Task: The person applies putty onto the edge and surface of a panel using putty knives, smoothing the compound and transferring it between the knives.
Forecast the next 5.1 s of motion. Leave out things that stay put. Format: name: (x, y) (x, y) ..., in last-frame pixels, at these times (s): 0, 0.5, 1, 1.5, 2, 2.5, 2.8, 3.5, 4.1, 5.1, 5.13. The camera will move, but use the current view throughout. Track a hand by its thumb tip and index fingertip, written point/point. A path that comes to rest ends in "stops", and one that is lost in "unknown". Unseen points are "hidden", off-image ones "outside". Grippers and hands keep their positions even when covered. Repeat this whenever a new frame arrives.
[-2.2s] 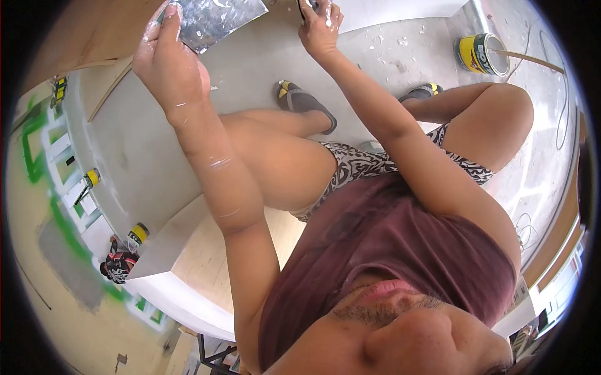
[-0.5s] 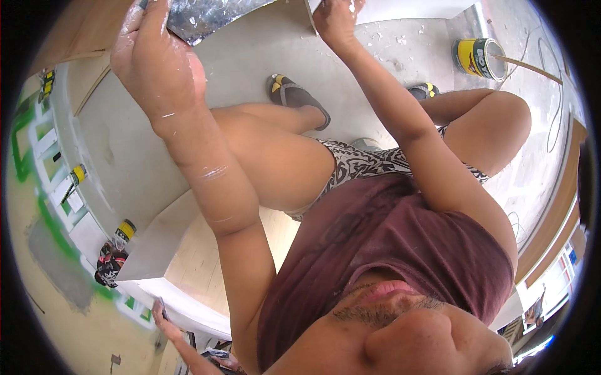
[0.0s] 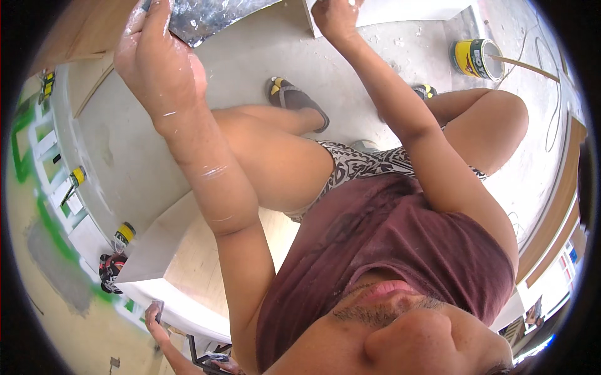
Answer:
wide metal putty blade with white smears: hidden hidden (218, 8) (220, 3) outside outside outside outside hidden outside outside
dark metal putty blade: (318, 5) (320, 3) (322, 0) outside outside hidden hidden hidden hidden outside outside
right hand: outside outside (328, 3)/outside outside outside outside outside unknown

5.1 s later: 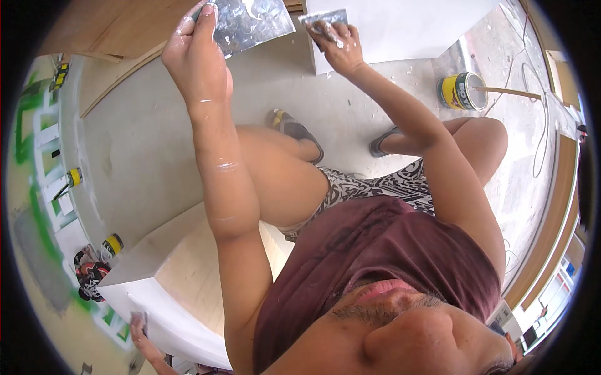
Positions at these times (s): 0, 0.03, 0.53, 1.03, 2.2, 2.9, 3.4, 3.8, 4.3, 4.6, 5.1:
wide metal putty blade with white smears: (247, 21) (246, 21) (263, 39) (278, 14) (243, 35) (249, 35) (254, 37) (260, 34) (269, 31) (272, 31) (278, 32)
dark metal putty blade: (323, 22) (322, 26) (339, 21) (369, 13) (320, 87) (322, 85) (317, 82) (325, 74) (332, 78) (321, 64) (337, 77)
left hand: (204, 7)/outside (204, 7)/outside outside (236, 1)/outside (210, 23)/(205, 22) (202, 18)/(203, 17) (209, 17)/(210, 14) (221, 12)/(222, 13) (231, 11)/(231, 11) (236, 8)/(234, 8) (246, 7)/(245, 5)
right hand: (322, 39)/(308, 26) (322, 45)/(308, 32) outside outside (325, 87)/(328, 84) (324, 85)/(327, 82) (314, 82)/(319, 76) (326, 70)/(331, 66) (333, 78)/(339, 75) (324, 61)/(332, 55) (340, 75)/(344, 70)

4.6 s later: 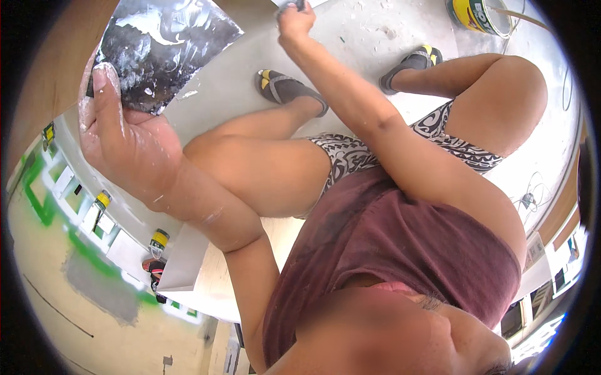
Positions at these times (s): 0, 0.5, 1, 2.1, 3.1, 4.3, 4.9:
wide metal putty blade with white smears: (161, 47) (166, 48) (158, 42) (226, 44) (180, 39) (200, 20) (166, 4)
dark metal putty blade: (289, 8) (317, 14) (247, 4) outside hidden hidden outside
left hand: (94, 78)/(101, 63) (98, 72)/(107, 54) (105, 61)/(110, 46) (194, 35)/(195, 23) (145, 51)/(149, 36) (161, 23)/(169, 4) (118, 30)/(127, 10)
right hand: (291, 4)/outside (319, 12)/(324, 4) (243, 1)/outside outside unknown

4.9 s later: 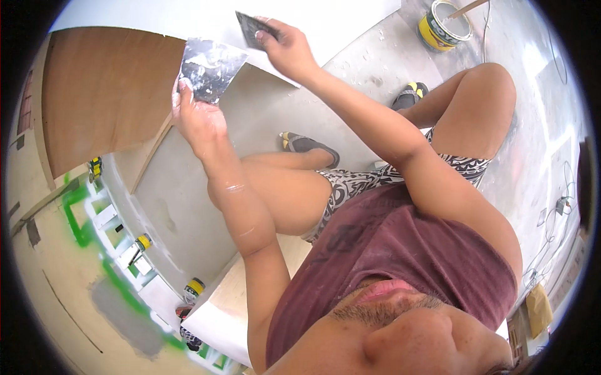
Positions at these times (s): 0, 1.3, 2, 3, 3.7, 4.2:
wide metal putty blade with white smears: (208, 69) (239, 75) (232, 74) (229, 78) (253, 88) (317, 61)
dark metal putty blade: (255, 31) (274, 6) (283, 23) (249, 46) (300, 97) (363, 46)
left hand: (184, 79)/(188, 70) (219, 78)/(221, 67) (205, 83)/(207, 71) (212, 85)/(208, 76) (229, 96)/(226, 85) (301, 68)/(293, 52)
right hand: (260, 39)/(252, 22) (289, 15)/outside (301, 24)/(291, 10) (260, 56)/(249, 42) (293, 89)/(278, 75) (365, 36)/(336, 30)

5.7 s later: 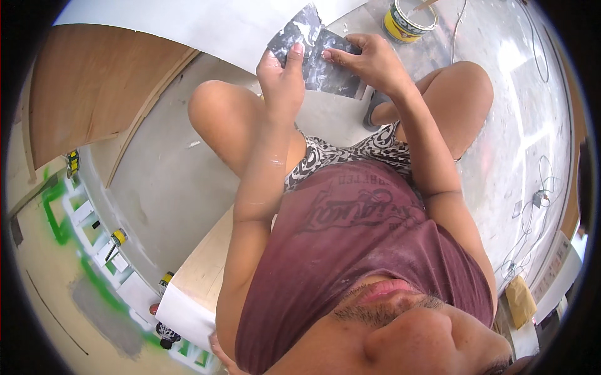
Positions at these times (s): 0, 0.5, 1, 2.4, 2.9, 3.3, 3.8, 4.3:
wide metal putty blade with white smears: (296, 39) (303, 48) (304, 57) (316, 85) (301, 58) (300, 50) (295, 53) (303, 52)
dark metal putty blade: (336, 66) (339, 67) (339, 66) (343, 67) (350, 46) (339, 46) (370, 34) (350, 34)
left hand: (297, 43)/(292, 33) (311, 57)/(309, 49) (313, 65)/(311, 54) (323, 84)/(328, 85) (293, 60)/(301, 58) (288, 52)/(280, 57) (280, 54)/(276, 50) (289, 56)/(282, 50)
right hand: (327, 54)/(341, 56) (322, 55)/(337, 53) (323, 55)/(333, 45) (335, 58)/(346, 50) (350, 36)/(354, 32) (342, 45)/(341, 32) (376, 16)/(377, 15) (376, 21)/(338, 27)

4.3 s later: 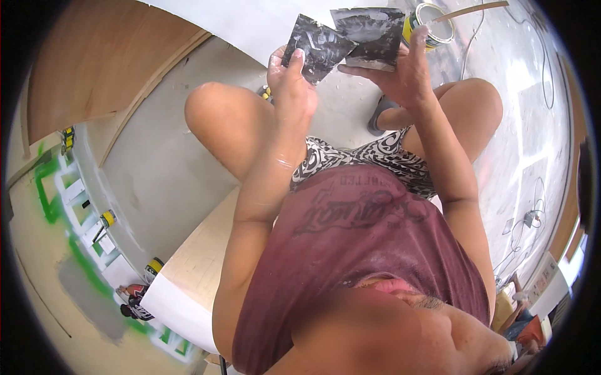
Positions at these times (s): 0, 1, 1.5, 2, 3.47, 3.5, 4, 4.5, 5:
dark metal putty blade: (370, 37) (364, 38) (361, 42) (366, 38) (357, 44) stops
left hand: (302, 51)/(294, 44) (302, 48)/(291, 40) (305, 54)/(293, 45) (305, 46)/(296, 40) (301, 43)/(290, 36) (301, 44)/(289, 36) (316, 49)/(300, 34) (308, 45)/(290, 37) (318, 45)/(299, 32)
right hand: (399, 28)/(358, 27) (357, 43)/(347, 39) (355, 50)/(345, 44) (354, 45)/(346, 43) (349, 50)/(341, 40) (348, 51)/(340, 42) (349, 58)/(345, 55) (350, 54)/(347, 53) (343, 59)/(341, 58)

